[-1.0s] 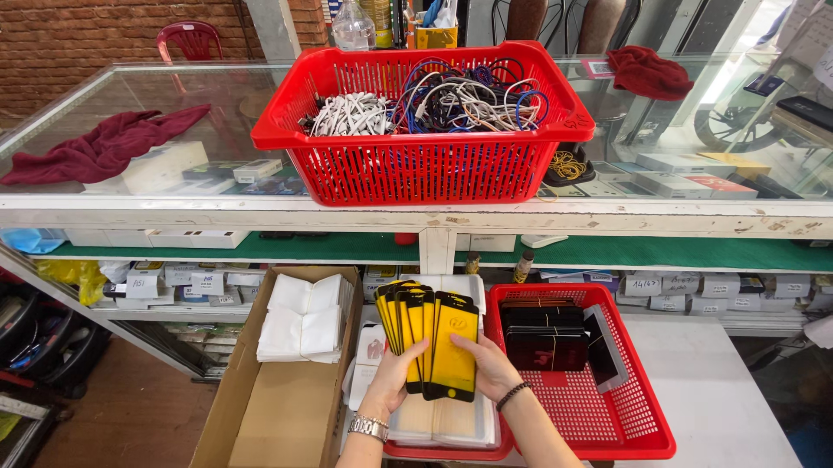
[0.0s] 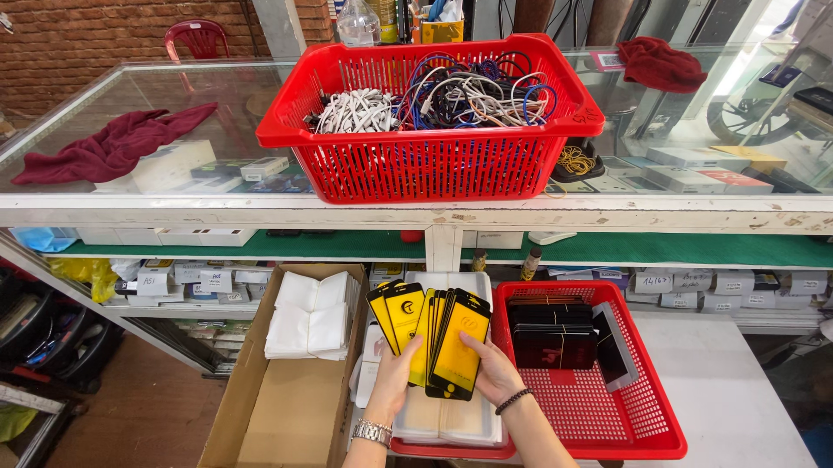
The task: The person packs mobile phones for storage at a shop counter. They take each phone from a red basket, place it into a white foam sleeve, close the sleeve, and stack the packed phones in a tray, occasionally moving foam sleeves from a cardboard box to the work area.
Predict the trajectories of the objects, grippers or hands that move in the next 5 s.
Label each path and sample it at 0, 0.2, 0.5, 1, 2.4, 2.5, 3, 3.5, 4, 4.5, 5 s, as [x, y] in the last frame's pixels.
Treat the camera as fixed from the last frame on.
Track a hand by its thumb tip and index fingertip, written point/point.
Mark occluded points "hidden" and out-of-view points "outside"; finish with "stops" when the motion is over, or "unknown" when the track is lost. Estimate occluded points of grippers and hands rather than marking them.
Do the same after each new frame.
stack of yellow and black screen protectors: [433, 339] [435, 336] [445, 343] [455, 339] [453, 336] [453, 333] [461, 330] [476, 331] [501, 325] [496, 310] [477, 309]
left hand: [418, 339]/[418, 327] [414, 337]/[409, 326] [423, 343]/[430, 334] [434, 340]/[447, 335] [443, 343]/[435, 313] [445, 341]/[434, 311] [480, 349]/[439, 318] [462, 369]/[443, 324] [512, 326]/[519, 319] [499, 304]/[506, 297] [476, 307]/[496, 293]
right hand: [463, 334]/[457, 323] [471, 331]/[463, 322] [485, 331]/[467, 325] [490, 327]/[472, 318] [460, 337]/[465, 304] [462, 345]/[473, 308] [438, 340]/[487, 304] [454, 330]/[499, 305] [498, 284]/[523, 271] [569, 186]/[574, 185] [495, 281]/[493, 285]

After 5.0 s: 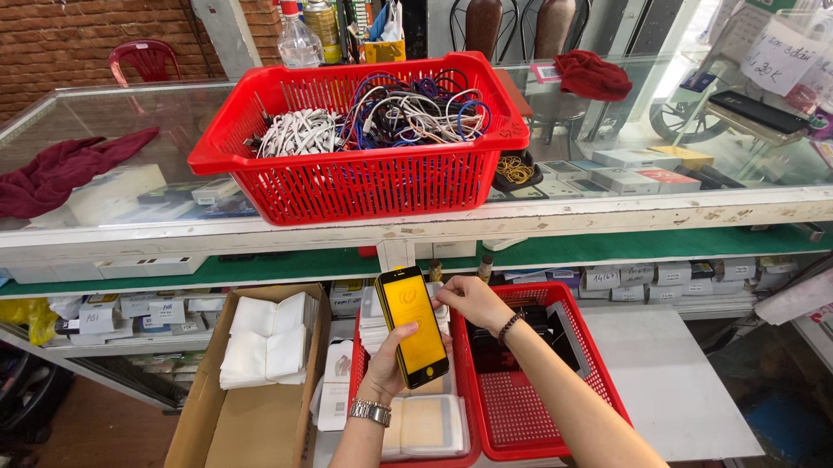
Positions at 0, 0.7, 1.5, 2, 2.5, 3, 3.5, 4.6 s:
stack of yellow and black screen protectors: [413, 326] [428, 347] [529, 361] stops
white-faced banded bundle of screen protectors: [336, 383] [336, 383] [336, 383] [333, 369] [330, 369] [326, 362] [381, 355] [522, 363]
thin yellow rubber band: [435, 298] [438, 344] [521, 363] [514, 364] [507, 364] [500, 365] [500, 365] hidden
left hand: [415, 324]/[437, 307] [446, 361]/[422, 314] [394, 336]/[386, 325] [337, 367]/[310, 357] [335, 362]/[306, 363] [323, 350]/[304, 344] [356, 330]/[382, 325] [507, 350]/[505, 338]
right hand: [439, 294]/[438, 299] [452, 332]/[446, 346] [538, 337]/[527, 338] [507, 332]/[514, 340] [504, 342]/[531, 345] [401, 339]/[395, 333] [393, 347]/[385, 347] [534, 371]/[522, 360]

